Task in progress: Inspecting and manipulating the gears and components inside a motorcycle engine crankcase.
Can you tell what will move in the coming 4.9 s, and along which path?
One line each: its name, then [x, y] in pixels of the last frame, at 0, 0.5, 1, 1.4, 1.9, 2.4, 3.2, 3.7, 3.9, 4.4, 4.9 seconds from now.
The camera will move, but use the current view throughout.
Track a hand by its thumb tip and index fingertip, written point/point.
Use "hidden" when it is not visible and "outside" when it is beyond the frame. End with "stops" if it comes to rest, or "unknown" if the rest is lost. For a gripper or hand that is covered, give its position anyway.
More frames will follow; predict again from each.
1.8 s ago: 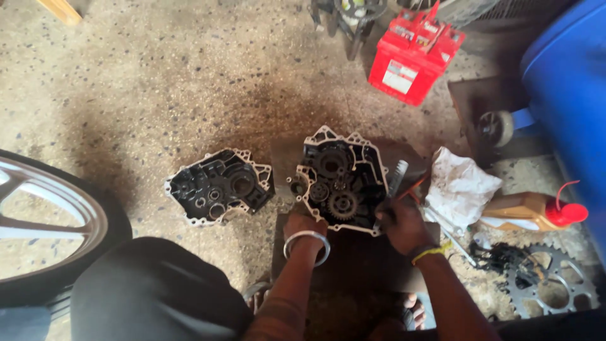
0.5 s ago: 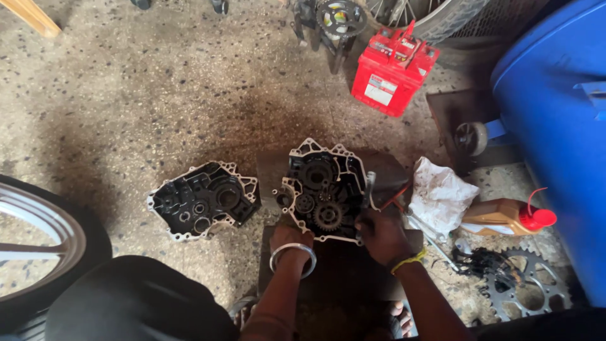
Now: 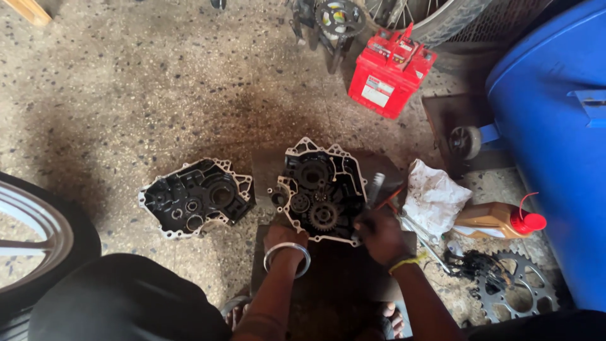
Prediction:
flat metal scraper blade: [371, 197] [376, 197] [373, 194] [375, 195] [359, 197] [378, 213] [384, 221] [377, 222] [390, 221] [382, 224] [376, 226]
right hand: [356, 224]/[359, 219] [357, 226]/[359, 221] [361, 222]/[362, 217] [363, 222]/[363, 217] [355, 226]/[357, 222] [358, 227]/[364, 222] [360, 233]/[375, 236] [359, 230]/[368, 231] [361, 233]/[368, 230] [364, 234]/[369, 229] [359, 235]/[367, 234]

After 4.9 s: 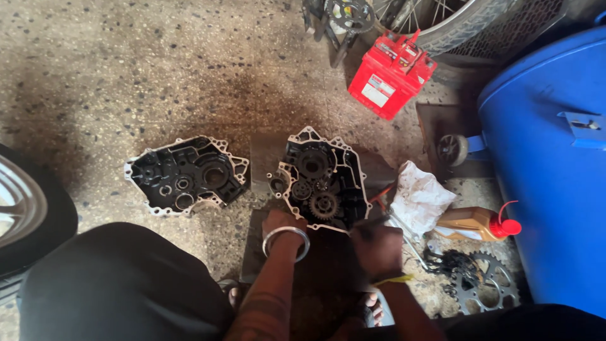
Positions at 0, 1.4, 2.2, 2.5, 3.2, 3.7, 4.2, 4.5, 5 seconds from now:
flat metal scraper blade: [372, 223] [381, 219] [355, 221] [374, 221] [341, 217] [355, 214] [321, 219] [346, 214] [342, 220]
right hand: [356, 230]/[363, 229] [361, 226]/[370, 225] [345, 226]/[355, 227] [353, 225]/[363, 230] [326, 223]/[333, 227] [340, 223]/[350, 226] [314, 224]/[318, 222] [333, 222]/[347, 223] [325, 226]/[334, 226]

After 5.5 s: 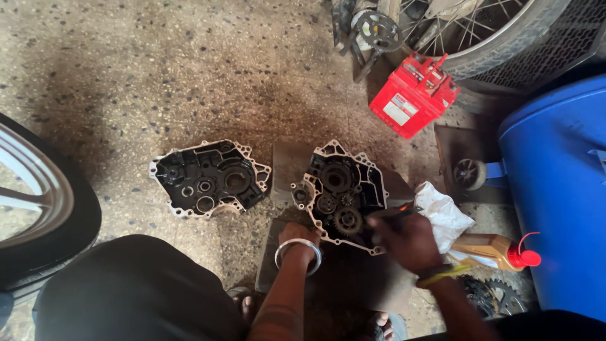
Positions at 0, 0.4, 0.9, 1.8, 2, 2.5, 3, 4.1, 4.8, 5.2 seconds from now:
flat metal scraper blade: [390, 216] [365, 217] [350, 238] [336, 238] [338, 239] [339, 238] [333, 240] stops
left hand: [321, 227]/[302, 236] [319, 229]/[300, 235] [319, 225]/[298, 231] [319, 225]/[299, 230] [320, 226]/[299, 231] [320, 226]/[300, 231] [318, 231]/[301, 234] [321, 226]/[300, 233] [327, 240]/[314, 236] [327, 238]/[312, 229]
right hand: [374, 223]/[376, 226] [378, 249]/[362, 232] [356, 247]/[351, 233] [341, 245]/[339, 239] [342, 247]/[340, 240] [342, 246]/[341, 243] [338, 242]/[335, 239] [337, 242]/[335, 240] [345, 259]/[332, 235] [344, 249]/[335, 236]

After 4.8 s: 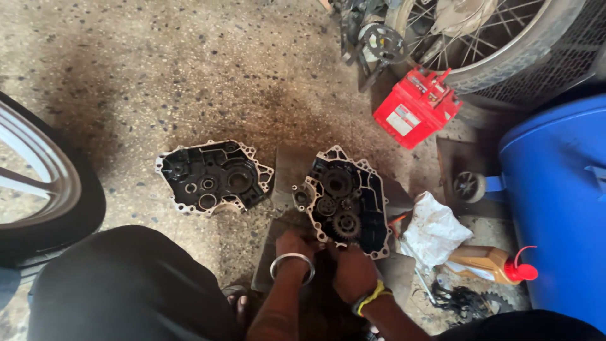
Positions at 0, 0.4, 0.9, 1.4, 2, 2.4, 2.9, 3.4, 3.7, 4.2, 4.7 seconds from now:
left hand: [323, 247]/[311, 243] [324, 245]/[309, 235] [318, 246]/[305, 207] [320, 244]/[308, 206] [319, 249]/[304, 207] [320, 246]/[305, 205] [319, 241]/[305, 206] [319, 238]/[305, 207] stops
right hand: [341, 266]/[329, 242] [340, 256]/[333, 243] [337, 249]/[332, 245] [338, 250]/[331, 246] [340, 246]/[330, 239] [338, 248]/[329, 243] [336, 245]/[330, 240] [337, 248]/[331, 242] [334, 242]/[330, 241] stops

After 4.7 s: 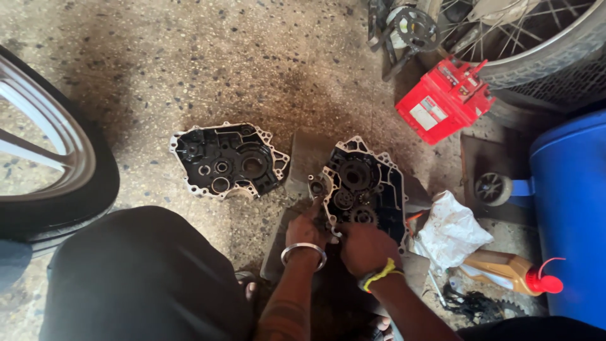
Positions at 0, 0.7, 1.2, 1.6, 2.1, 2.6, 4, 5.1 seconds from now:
left hand: [330, 228]/[319, 196] [333, 227]/[320, 198] [329, 234]/[318, 197] [330, 231]/[318, 197] [331, 241]/[318, 198] [332, 241]/[318, 199] [324, 233]/[319, 197] [330, 239]/[321, 199]
right hand: [347, 238]/[337, 231] [346, 241]/[337, 232] [349, 243]/[340, 238] [349, 246]/[337, 235] [350, 248]/[341, 240] [352, 249]/[341, 241] [346, 247]/[339, 240] [349, 251]/[337, 242]

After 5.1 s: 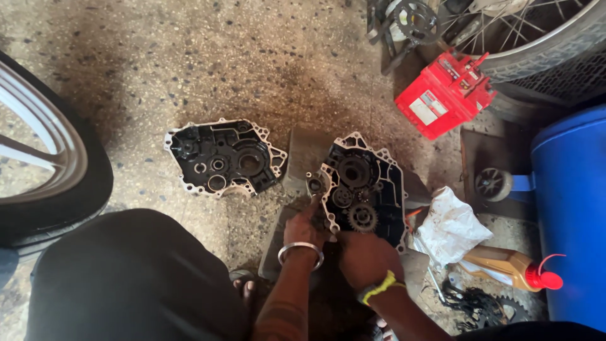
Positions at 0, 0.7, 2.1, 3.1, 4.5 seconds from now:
right hand: [349, 248]/[336, 239] [344, 246]/[333, 238] [345, 245]/[344, 239] [342, 235]/[344, 233] [340, 233]/[343, 232]

